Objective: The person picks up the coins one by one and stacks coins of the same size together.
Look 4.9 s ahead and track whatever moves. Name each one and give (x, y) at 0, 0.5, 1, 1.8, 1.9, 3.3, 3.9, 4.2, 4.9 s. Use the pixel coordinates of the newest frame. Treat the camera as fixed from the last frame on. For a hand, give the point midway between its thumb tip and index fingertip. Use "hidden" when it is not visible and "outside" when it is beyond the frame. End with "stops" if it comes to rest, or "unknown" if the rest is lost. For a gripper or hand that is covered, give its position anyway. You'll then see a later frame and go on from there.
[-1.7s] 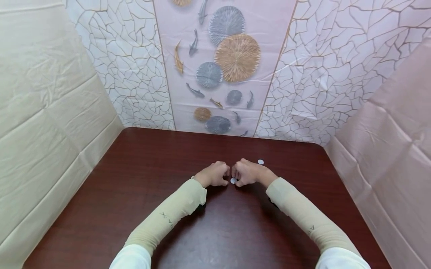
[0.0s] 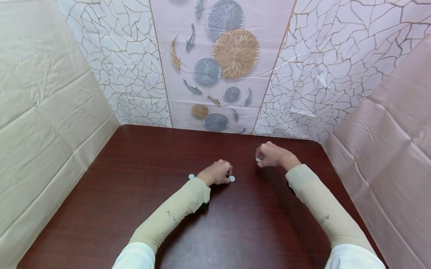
small silver coin: (258, 160) (259, 159) (257, 160) (257, 160) (257, 160) (245, 168) (237, 175) (235, 177) (232, 177)
right hand: (261, 161) (263, 159) (261, 160) (262, 161) (263, 161) (250, 169) (243, 176) (240, 178) (236, 179)

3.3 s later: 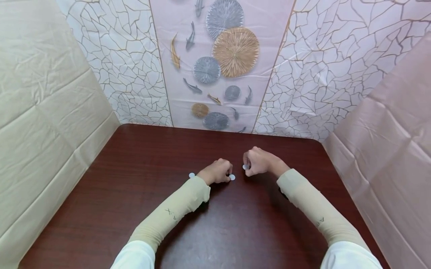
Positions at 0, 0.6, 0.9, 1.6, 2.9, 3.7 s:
small silver coin: (245, 167) (237, 174) (235, 175) (232, 176) stops
right hand: (251, 168) (243, 175) (240, 177) stops

